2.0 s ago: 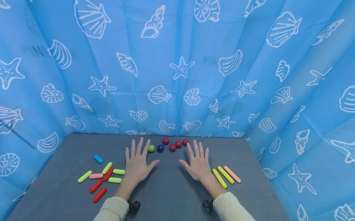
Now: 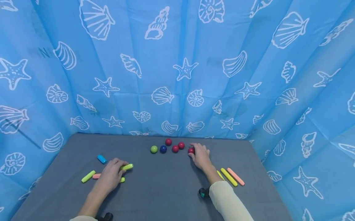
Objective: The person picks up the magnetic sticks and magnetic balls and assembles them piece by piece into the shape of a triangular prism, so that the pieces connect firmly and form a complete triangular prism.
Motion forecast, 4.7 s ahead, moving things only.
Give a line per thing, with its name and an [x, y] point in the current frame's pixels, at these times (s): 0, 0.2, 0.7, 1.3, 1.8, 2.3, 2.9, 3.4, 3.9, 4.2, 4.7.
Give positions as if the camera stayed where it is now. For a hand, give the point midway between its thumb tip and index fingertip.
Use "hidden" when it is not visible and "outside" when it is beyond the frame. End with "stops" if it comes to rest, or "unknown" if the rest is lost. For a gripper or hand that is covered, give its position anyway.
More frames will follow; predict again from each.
short lime green magnetic stick: [127, 167] [133, 166] [157, 167] [171, 174] stops
red magnetic ball: [191, 150] [193, 154] [188, 166] [181, 174] stops
lime green magnetic ball: [154, 149] [154, 149] [154, 149] [154, 149] [154, 149] [155, 149] [153, 156] [161, 175] stops
short lime green magnetic stick: [121, 180] [121, 180] [121, 180] [121, 180] [121, 180] [121, 180] [121, 180] [121, 180] [121, 180] [121, 180] [130, 173]
left hand: [131, 169] [138, 168] [162, 169] [175, 175] [173, 169] [159, 147] [158, 156] [165, 175] [157, 174] [130, 174] [135, 171]
right hand: [193, 149] [194, 153] [191, 167] [183, 173] stops

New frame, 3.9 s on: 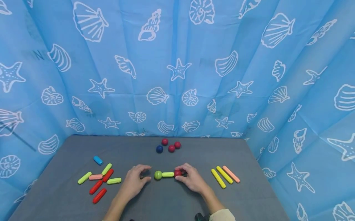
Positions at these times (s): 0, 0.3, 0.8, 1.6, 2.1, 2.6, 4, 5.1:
short lime green magnetic stick: [168, 174] [168, 174] [168, 174] [168, 174] [168, 174] [166, 176] [163, 179] [162, 166]
red magnetic ball: [177, 174] [178, 173] [177, 173] [177, 173] [178, 174] [175, 178] [171, 185] [157, 175]
lime green magnetic ball: [158, 175] [158, 175] [158, 175] [158, 175] [158, 176] [156, 175] [156, 172] [166, 159]
short lime green magnetic stick: [114, 180] [114, 180] [126, 173] [161, 164] [161, 165] [161, 165] [164, 166] [172, 165]
red magnetic ball: [171, 149] [171, 149] [171, 149] [171, 149] [171, 149] [171, 149] [173, 162] [178, 172]
left hand: [154, 174] [126, 175] [131, 171] [166, 162] [166, 167] [163, 175] [161, 170] [120, 170]
right hand: [178, 173] [179, 173] [178, 173] [178, 173] [178, 174] [177, 159] [174, 162] [181, 172]

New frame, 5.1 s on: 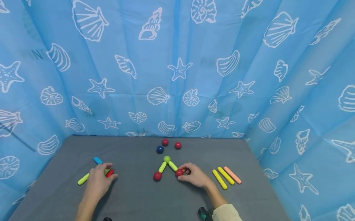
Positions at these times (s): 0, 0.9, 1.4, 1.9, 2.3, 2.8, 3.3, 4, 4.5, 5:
short red magnetic stick: [109, 174] [157, 169] [170, 174] stops
short red magnetic stick: [99, 197] [99, 197] [99, 197] [99, 197] [99, 197] [105, 192] [111, 186] [159, 170] stops
left hand: [120, 171] [159, 170] [173, 175] [163, 176] [160, 175] [112, 185] [121, 185] [164, 167] [160, 152] [163, 150]

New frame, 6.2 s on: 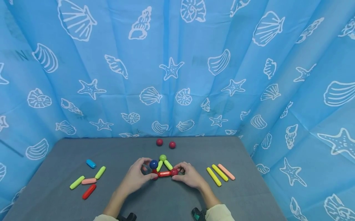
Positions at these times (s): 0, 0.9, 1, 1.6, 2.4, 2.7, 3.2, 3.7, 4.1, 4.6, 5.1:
red magnetic ball: [155, 176] [156, 166] [156, 166] [157, 163] [157, 163] [157, 163] [154, 166] stops
lime green magnetic ball: [163, 158] [176, 166] [176, 167] [175, 167] [175, 168] [175, 167] [172, 165] [167, 160] [161, 156] stops
short lime green magnetic stick: [168, 165] [171, 174] [170, 175] [169, 174] [169, 174] [169, 174] [169, 172] [168, 169] [167, 163] stops
red magnetic ball: [174, 173] [165, 184] [164, 184] [161, 182] [161, 182] [161, 182] [163, 183] [163, 180] [160, 174] stops
short red magnetic stick: [154, 171] [157, 161] [157, 161] [159, 158] [159, 158] [159, 158] [154, 161] [152, 162] stops
dark blue magnetic ball: [154, 165] [158, 154] [158, 154] [159, 151] [159, 151] [159, 151] [155, 154] [152, 156] stops
short lime green magnetic stick: [100, 173] [100, 173] [100, 173] [101, 171] [152, 166] [161, 176] [164, 178] [168, 176] stops
red magnetic ball: [172, 145] [172, 145] [172, 145] [172, 145] [172, 145] [172, 145] [172, 145] [172, 145] [171, 146] [170, 163] [170, 170]
left hand: [158, 168] [158, 162] [152, 161] [106, 167] [156, 166] [167, 175] [156, 164] stops
right hand: [176, 173] [178, 166] [178, 167] [177, 168] [178, 168] [178, 168] [176, 165] [177, 148] [175, 145] [173, 163] [171, 174]

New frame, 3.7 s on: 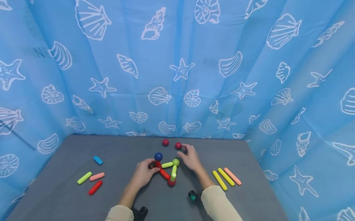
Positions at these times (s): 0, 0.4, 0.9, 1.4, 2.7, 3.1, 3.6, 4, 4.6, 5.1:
lime green magnetic ball: [176, 162] [169, 158] stops
short lime green magnetic stick: [173, 177] [173, 177] [173, 177] [173, 177] [180, 169] stops
red magnetic ball: [178, 146] [177, 147] [177, 164] [176, 172] [181, 162] [181, 162] [181, 162] [181, 162] [182, 161] [179, 166]
long yellow magnetic stick: [220, 180] [220, 180] [220, 180] [220, 180] [214, 177] [204, 178] [184, 150] [176, 149] [186, 149] [188, 147]
right hand: [183, 149] [181, 147] [179, 164] [177, 176] [205, 180] [205, 174] [187, 148] [177, 147] [186, 149] [186, 146]

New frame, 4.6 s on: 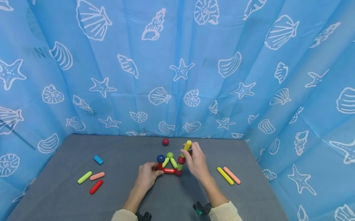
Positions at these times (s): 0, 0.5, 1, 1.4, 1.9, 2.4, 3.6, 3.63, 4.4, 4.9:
long yellow magnetic stick: [186, 149] [187, 146] [167, 160] [166, 163] [167, 163] [171, 165] stops
short red magnetic stick: [96, 187] [96, 187] [96, 187] [96, 187] [96, 187] [96, 187] [96, 187] [96, 187] [100, 184] [148, 156]
left hand: [165, 171] [165, 170] [164, 170] [164, 170] [165, 170] [165, 170] [155, 169] [151, 169] [106, 186] [154, 158]
right hand: [186, 149] [186, 145] [168, 161] [171, 166] [171, 166] [177, 167] stops

